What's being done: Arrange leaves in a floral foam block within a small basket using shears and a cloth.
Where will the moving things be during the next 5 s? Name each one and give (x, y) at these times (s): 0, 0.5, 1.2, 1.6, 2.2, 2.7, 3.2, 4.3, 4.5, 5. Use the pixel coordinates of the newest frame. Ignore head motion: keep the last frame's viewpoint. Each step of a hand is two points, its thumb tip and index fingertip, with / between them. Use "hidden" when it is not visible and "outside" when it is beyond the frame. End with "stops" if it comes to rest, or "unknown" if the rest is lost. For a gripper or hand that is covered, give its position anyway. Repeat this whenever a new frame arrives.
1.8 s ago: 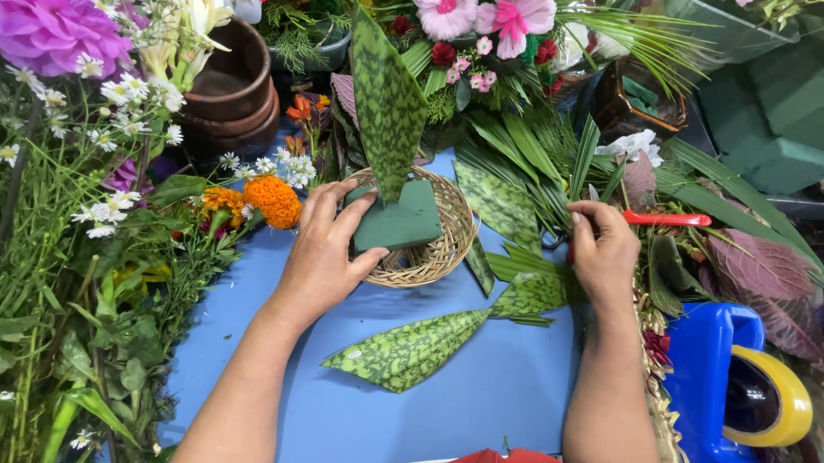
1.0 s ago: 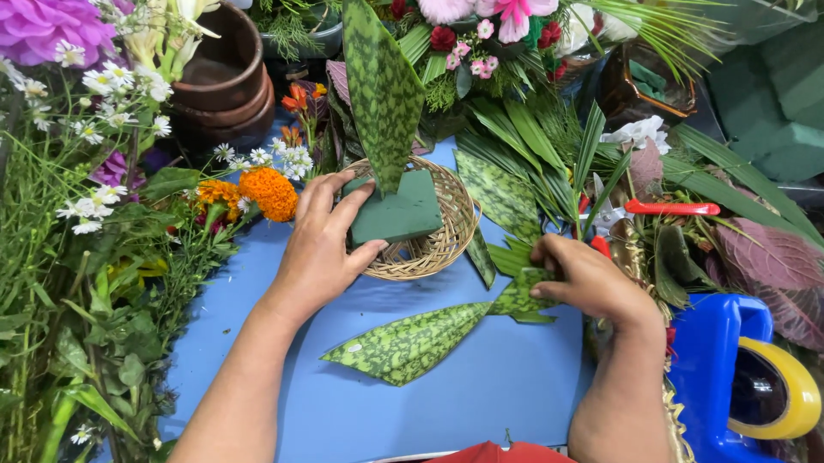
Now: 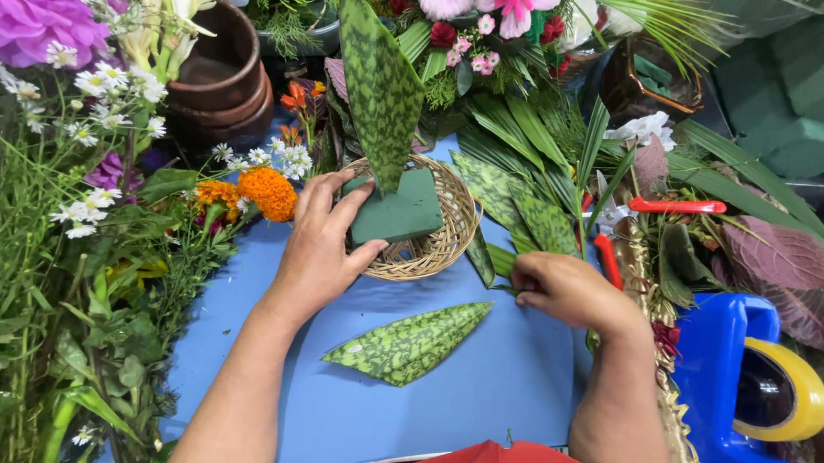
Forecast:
mottled snake plant leaf: (547, 225) (547, 225) (547, 225) (547, 225) (539, 213) (555, 218) (558, 193) (535, 196) (528, 207) (518, 224)
thin dark green leaf scrap: (510, 289) (563, 337) (564, 354) (551, 374) stops
cut green palm frond piece: (505, 257) (507, 258) (534, 276) stops
right hand: (520, 304)/(520, 285) (520, 279)/(529, 265) (548, 321)/(564, 302) (527, 315)/(534, 306) (546, 236)/(556, 187) (543, 222)/(561, 198) (558, 199)/(562, 166) (556, 193)/(574, 154) (561, 199)/(574, 183) (535, 229)/(537, 207)

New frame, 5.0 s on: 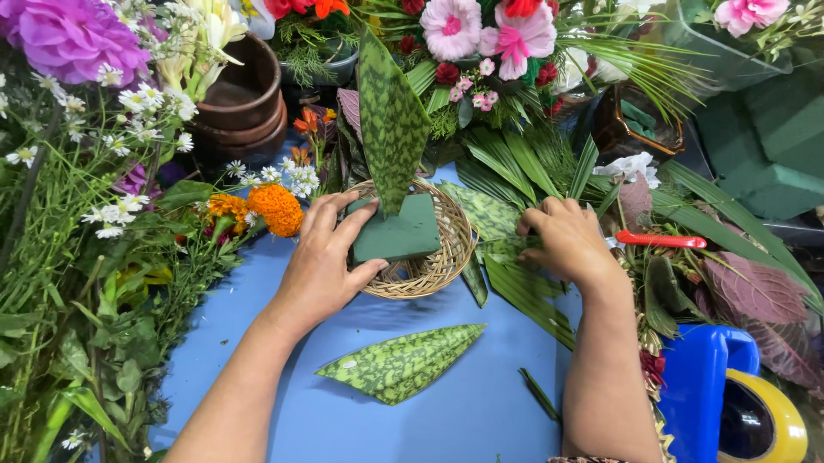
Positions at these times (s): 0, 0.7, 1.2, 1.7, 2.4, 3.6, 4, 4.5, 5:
mottled snake plant leaf: (510, 250) (599, 152) (506, 165) (486, 174) (487, 173) (480, 180) stops
right hand: (526, 257)/(529, 236) (592, 165)/(598, 153) (504, 167)/(511, 159) (476, 178)/(485, 170) (466, 183)/(473, 180) (463, 196)/(464, 198) (451, 195)/(456, 192) (432, 216)/(438, 220) (432, 219)/(436, 223)

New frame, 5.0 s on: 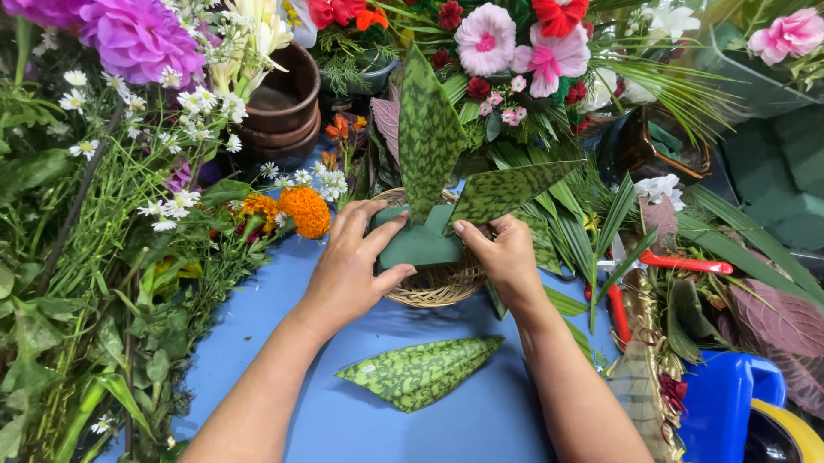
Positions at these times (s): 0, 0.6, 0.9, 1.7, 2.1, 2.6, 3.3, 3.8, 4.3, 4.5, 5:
mottled snake plant leaf: (505, 190) (503, 193) (501, 193) (500, 189) (496, 186) (499, 192) (499, 199) stops
right hand: (457, 228)/(461, 233) (447, 226)/(450, 229) (444, 230)/(449, 226) (449, 217)/(455, 222) (485, 209)/(485, 210) (447, 223)/(457, 212) (447, 229)/(452, 224) (446, 227)/(449, 222) (440, 231)/(446, 226) (451, 229)/(454, 222) (439, 233)/(444, 223)

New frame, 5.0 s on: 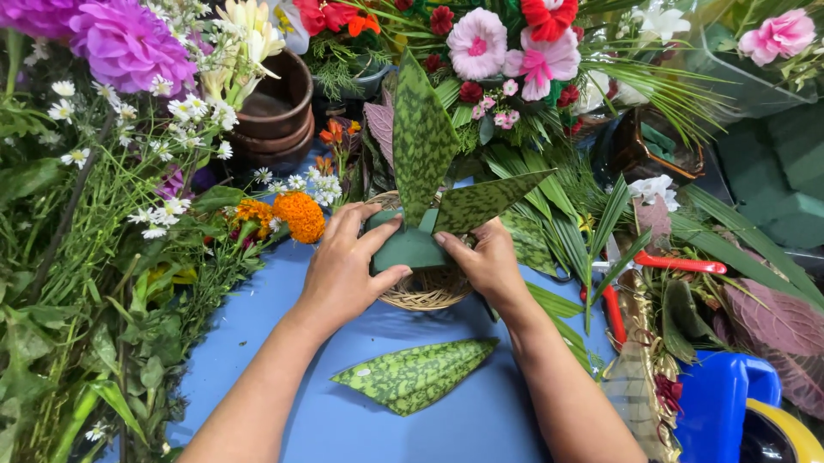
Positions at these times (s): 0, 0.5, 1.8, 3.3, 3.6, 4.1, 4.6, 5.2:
pale mottled snake plant leaf: (530, 244) (530, 244) (530, 244) (530, 244) (530, 244) (530, 244) (524, 252) (564, 219)
green floral foam block: (409, 243) (412, 242) (417, 241) (425, 245) stops
left hand: (405, 270)/(399, 220) (405, 270)/(399, 218) (412, 271)/(394, 198) (393, 244)/(381, 196) stops
right hand: (432, 235)/(438, 226) (444, 230)/(449, 227) (492, 238)/(492, 211) (559, 258)/(561, 257) (566, 250)/(567, 248) (542, 246)/(547, 248) (520, 250)/(533, 247) (585, 225)/(587, 224)

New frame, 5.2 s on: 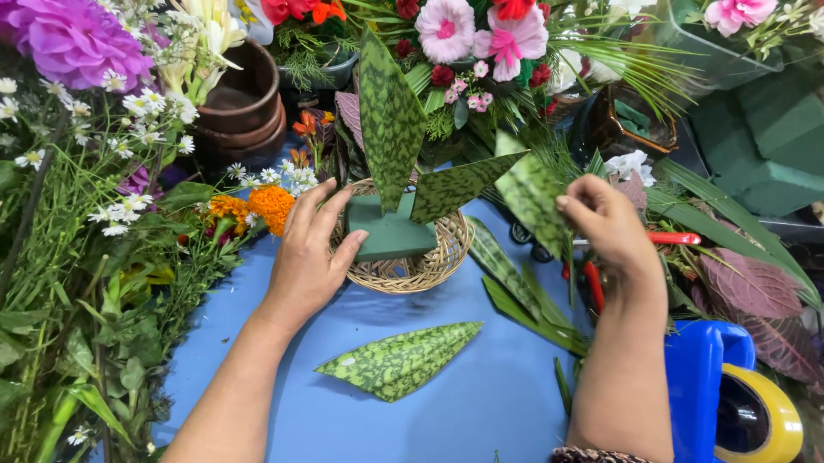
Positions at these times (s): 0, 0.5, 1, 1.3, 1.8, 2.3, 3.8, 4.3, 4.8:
broad mottled snake plant leaf: (399, 360) (399, 360) (399, 360) (399, 360) (383, 366) (435, 362) (355, 230) (372, 252) (431, 339)
pale mottled snake plant leaf: (530, 195) (527, 209) (497, 242) stops
crumpled white cloth: (628, 167) (628, 167) (628, 167) (628, 167) (628, 167) (628, 167) (624, 162) (622, 169) (642, 150)
left hand: (361, 230)/(351, 187) (360, 230)/(350, 187) (357, 229)/(347, 185) (358, 228)/(348, 185) (359, 228)/(348, 187) (353, 222)/(341, 185) (350, 237)/(388, 221) (368, 259)/(401, 236) (428, 332)/(451, 308)
right hand: (560, 204)/(562, 203) (559, 216)/(560, 214) (544, 232)/(543, 222) (446, 342)/(438, 306) (393, 403)/(379, 356) (412, 384)/(407, 360) (609, 159)/(615, 147) (615, 170)/(642, 176) (662, 149)/(664, 149)

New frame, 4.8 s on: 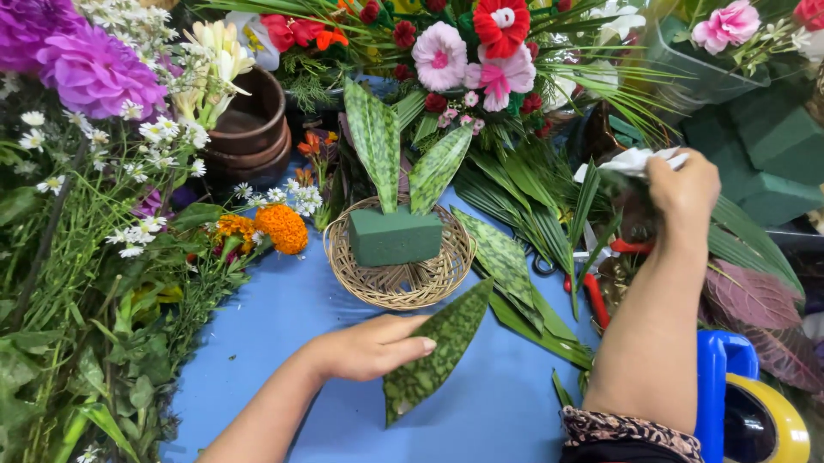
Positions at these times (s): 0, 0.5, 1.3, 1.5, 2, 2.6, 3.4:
broad mottled snake plant leaf: (435, 350) (447, 379) (433, 381) (465, 352) (466, 353) (456, 373) (430, 372)
crumpled white cloth: (637, 162) (654, 124) (458, 352) (421, 383) (436, 388) (505, 337) (461, 333)
left hand: (433, 344)/(455, 319) (445, 343)/(459, 310) (428, 418)/(420, 337) (421, 416)/(416, 337) (416, 413)/(422, 332) (437, 442)/(441, 363) (406, 378)/(427, 365)
right hand: (656, 161)/(659, 160) (710, 134)/(713, 135) (471, 369)/(468, 328) (418, 399)/(415, 360) (425, 413)/(415, 387) (507, 339)/(498, 321) (451, 345)/(450, 319)

